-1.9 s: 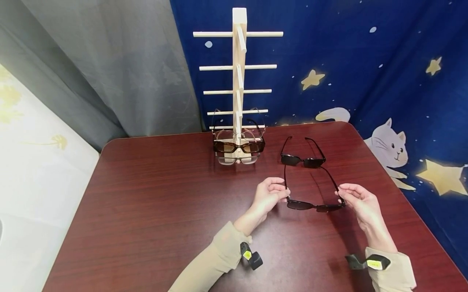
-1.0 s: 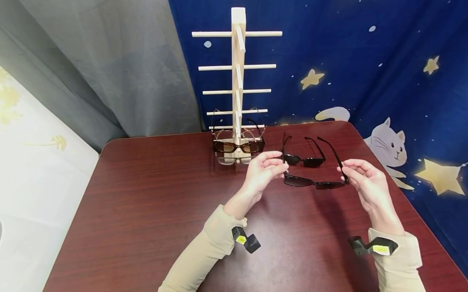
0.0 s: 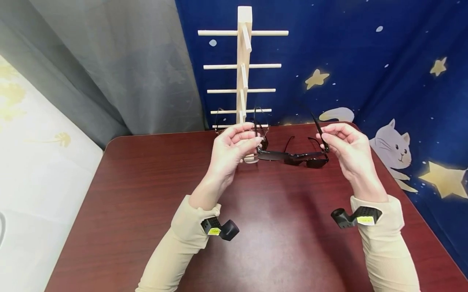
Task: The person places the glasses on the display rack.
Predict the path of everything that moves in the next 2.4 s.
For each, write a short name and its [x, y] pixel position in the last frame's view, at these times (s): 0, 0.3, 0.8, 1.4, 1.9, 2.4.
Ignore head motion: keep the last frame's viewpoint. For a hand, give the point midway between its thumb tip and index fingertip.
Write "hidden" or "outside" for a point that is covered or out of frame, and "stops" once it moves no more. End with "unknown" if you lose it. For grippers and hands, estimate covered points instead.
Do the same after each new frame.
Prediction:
large black sunglasses: [291, 157] [280, 147] [257, 128] [245, 112] stops
left hand: [253, 133] [237, 125] [215, 109] [206, 94] stops
right hand: [320, 132] [305, 121] [284, 103] [271, 90] stops

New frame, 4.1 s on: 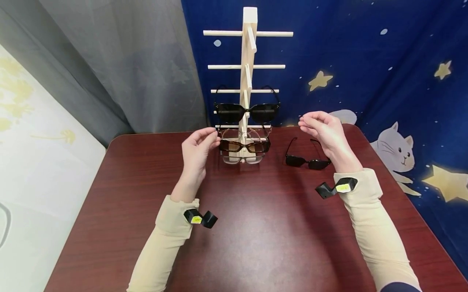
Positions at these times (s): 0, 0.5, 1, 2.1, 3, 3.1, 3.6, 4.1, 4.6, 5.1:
narrow rectangular black sunglasses: [307, 162] [307, 162] [307, 162] [307, 162] [308, 161] [308, 161] [312, 163] [320, 165] [327, 165] [334, 165]
left hand: [212, 132] [233, 147] [257, 157] [283, 158] [282, 152] [283, 153] [286, 155] [295, 153] [299, 150] [304, 147]
right hand: [299, 117] [310, 132] [321, 143] [331, 153] [326, 156] [326, 156] [330, 158] [340, 158] [349, 157] [359, 155]

